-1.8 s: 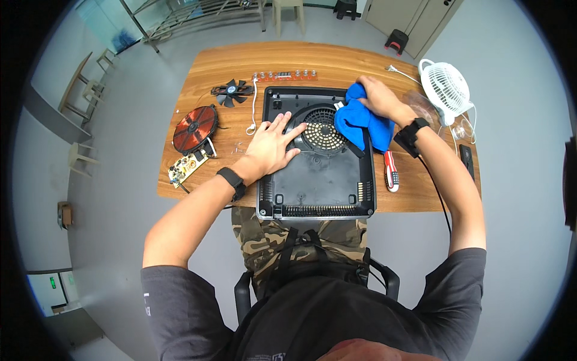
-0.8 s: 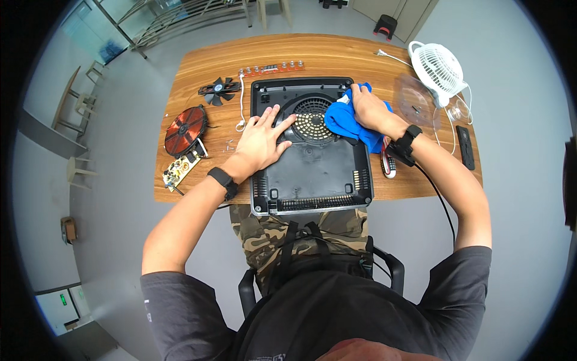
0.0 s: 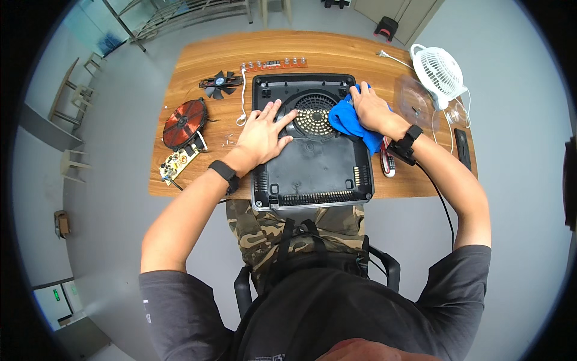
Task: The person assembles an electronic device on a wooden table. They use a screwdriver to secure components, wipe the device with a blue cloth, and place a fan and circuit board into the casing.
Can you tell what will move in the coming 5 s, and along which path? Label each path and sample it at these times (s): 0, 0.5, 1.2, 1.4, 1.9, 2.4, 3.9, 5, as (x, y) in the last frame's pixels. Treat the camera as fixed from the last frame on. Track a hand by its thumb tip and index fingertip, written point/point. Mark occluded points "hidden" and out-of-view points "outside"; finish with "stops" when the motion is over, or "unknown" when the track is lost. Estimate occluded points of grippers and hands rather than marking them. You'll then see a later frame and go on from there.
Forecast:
blue cloth: (354, 120) (349, 113) (331, 110) (330, 111) (335, 109) (331, 115) (323, 107) (315, 105)
left hand: (290, 136)/(294, 110) (289, 137)/(294, 111) (290, 139)/(278, 101) (291, 138)/(278, 102) (291, 139)/(279, 102) (290, 139)/(279, 102) (285, 139)/(276, 104) (262, 141)/(247, 132)
right hand: (356, 106)/(354, 93) (350, 95)/(342, 65) (315, 120)/(299, 110) (320, 127)/(303, 122) (314, 107)/(312, 95) (312, 111)/(310, 95) (295, 137)/(297, 132) (297, 119)/(283, 109)

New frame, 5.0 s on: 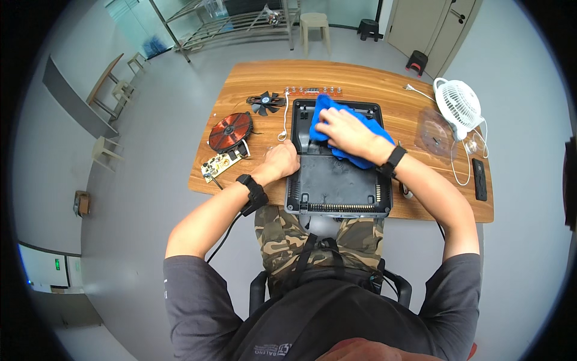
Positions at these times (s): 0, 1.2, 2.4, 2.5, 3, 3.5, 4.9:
blue cloth: (347, 129) (334, 130) (340, 148) (342, 148) (368, 154) (370, 164) (361, 170)
right hand: (330, 140)/(320, 130) (307, 144)/(305, 134) (322, 174)/(313, 163) (332, 177)/(321, 163) (378, 185)/(369, 180) (384, 205)/(370, 204) (350, 214)/(336, 206)

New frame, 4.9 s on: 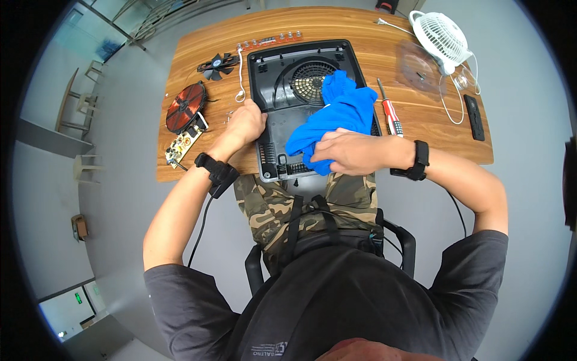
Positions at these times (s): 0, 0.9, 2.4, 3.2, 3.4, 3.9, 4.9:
blue cloth: (336, 117) (317, 113) (313, 118) (311, 114) (310, 108) (316, 108) (350, 109)
right hand: (332, 170)/(315, 163) (307, 161)/(288, 156) (286, 159)/(274, 152) (284, 163)/(271, 169) (283, 150)/(271, 152) (298, 147)/(275, 149) (375, 139)/(369, 146)

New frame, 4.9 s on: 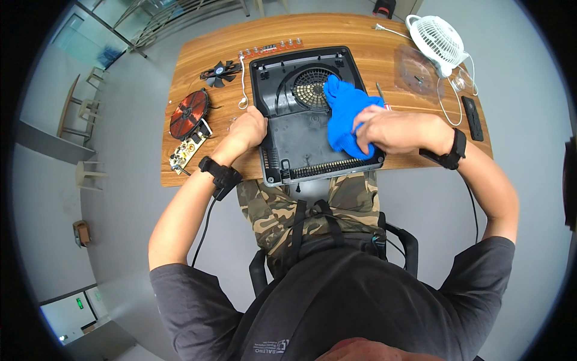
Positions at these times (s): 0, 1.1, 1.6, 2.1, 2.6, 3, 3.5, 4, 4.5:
blue cloth: (351, 114) (400, 80) (400, 100) (402, 96) (342, 39) (342, 57) (322, 73) (304, 86) (324, 84)
black plastic vented casing: (313, 115) (316, 110) (312, 107) (280, 84) (304, 89) (304, 84) (281, 83) (264, 83) (256, 88)
left hand: (265, 118)/(250, 118) (369, 100)/(341, 88) (366, 96)/(338, 91) (282, 25)/(276, 44) (316, 18)/(306, 35) (306, 17)/(303, 36) (274, 13)/(283, 33) (257, 19)/(253, 33) (245, 34)/(235, 41)
right hand: (375, 143)/(370, 150) (414, 91)/(403, 76) (406, 101)/(398, 88) (403, 90)/(396, 71) (328, 13)/outside (330, 34)/(319, 9) (311, 97)/(290, 70) (300, 115)/(277, 87) (315, 69)/(302, 44)

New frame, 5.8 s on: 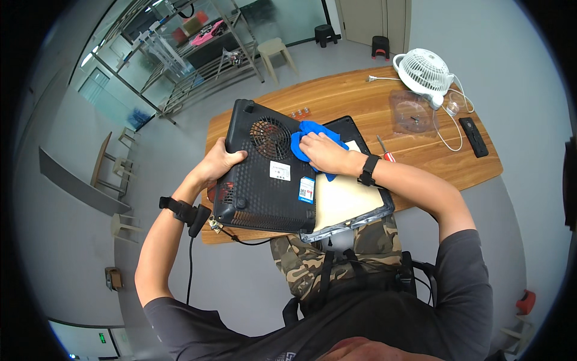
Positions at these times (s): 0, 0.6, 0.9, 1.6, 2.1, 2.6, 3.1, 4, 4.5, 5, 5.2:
blue cloth: (316, 146) (325, 146) (308, 140) (326, 127) (358, 124) (345, 150) (320, 188) (333, 191) (359, 192) (380, 141) (381, 137)
black plastic vented casing: (269, 169) (266, 172) (268, 173) (284, 160) (330, 168) (331, 174) stops
left hand: (249, 152)/(236, 145) (240, 157)/(229, 156) (239, 159)/(233, 160) (246, 148)/(242, 151) (292, 163)/(294, 166) (294, 170)/(301, 175) (294, 173)/(299, 175) (296, 168)/(303, 172) (301, 170)/(302, 174) stops
right hand: (311, 158)/(305, 150) (319, 136)/(311, 124) (299, 144)/(291, 127) (316, 117)/(308, 101) (345, 117)/(336, 109) (342, 169)/(326, 162) (318, 216)/(304, 212) (338, 219)/(325, 220) (374, 222)/(370, 222) (394, 155)/(385, 153) (389, 143)/(378, 140)

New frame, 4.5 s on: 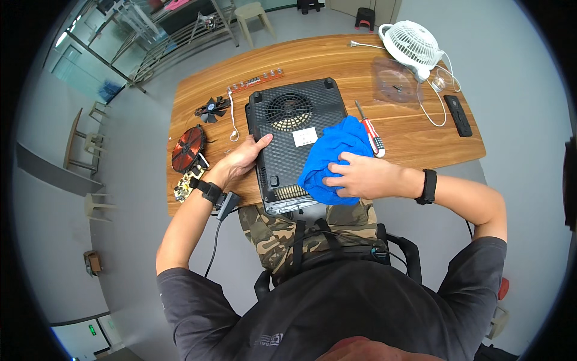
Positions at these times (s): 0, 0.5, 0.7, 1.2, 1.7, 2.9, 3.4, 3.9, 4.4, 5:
blue cloth: (335, 159) (360, 105) (362, 102) (357, 102) (361, 100) (338, 52) stops
black plastic vented casing: (303, 137) (305, 139) (305, 138) (305, 138) (305, 137) (305, 136) (306, 134) (272, 134) (249, 142) (241, 132)
left hand: (271, 133)/(273, 137) (271, 134)/(272, 137) (271, 133)/(271, 137) (270, 135)/(269, 138) (272, 134)/(267, 137) (274, 133)/(265, 136) (272, 129)/(269, 134) (224, 129)/(229, 130) (200, 137)/(206, 139) (200, 112)/(205, 121)
right hand: (350, 192)/(346, 192) (375, 122)/(365, 119) (369, 110)/(358, 105) (352, 104)/(342, 77) (358, 104)/(346, 89) (333, 74)/(331, 64) (326, 81)/(332, 74) (301, 77)/(309, 72) (278, 89)/(284, 82) (273, 98)/(286, 101)

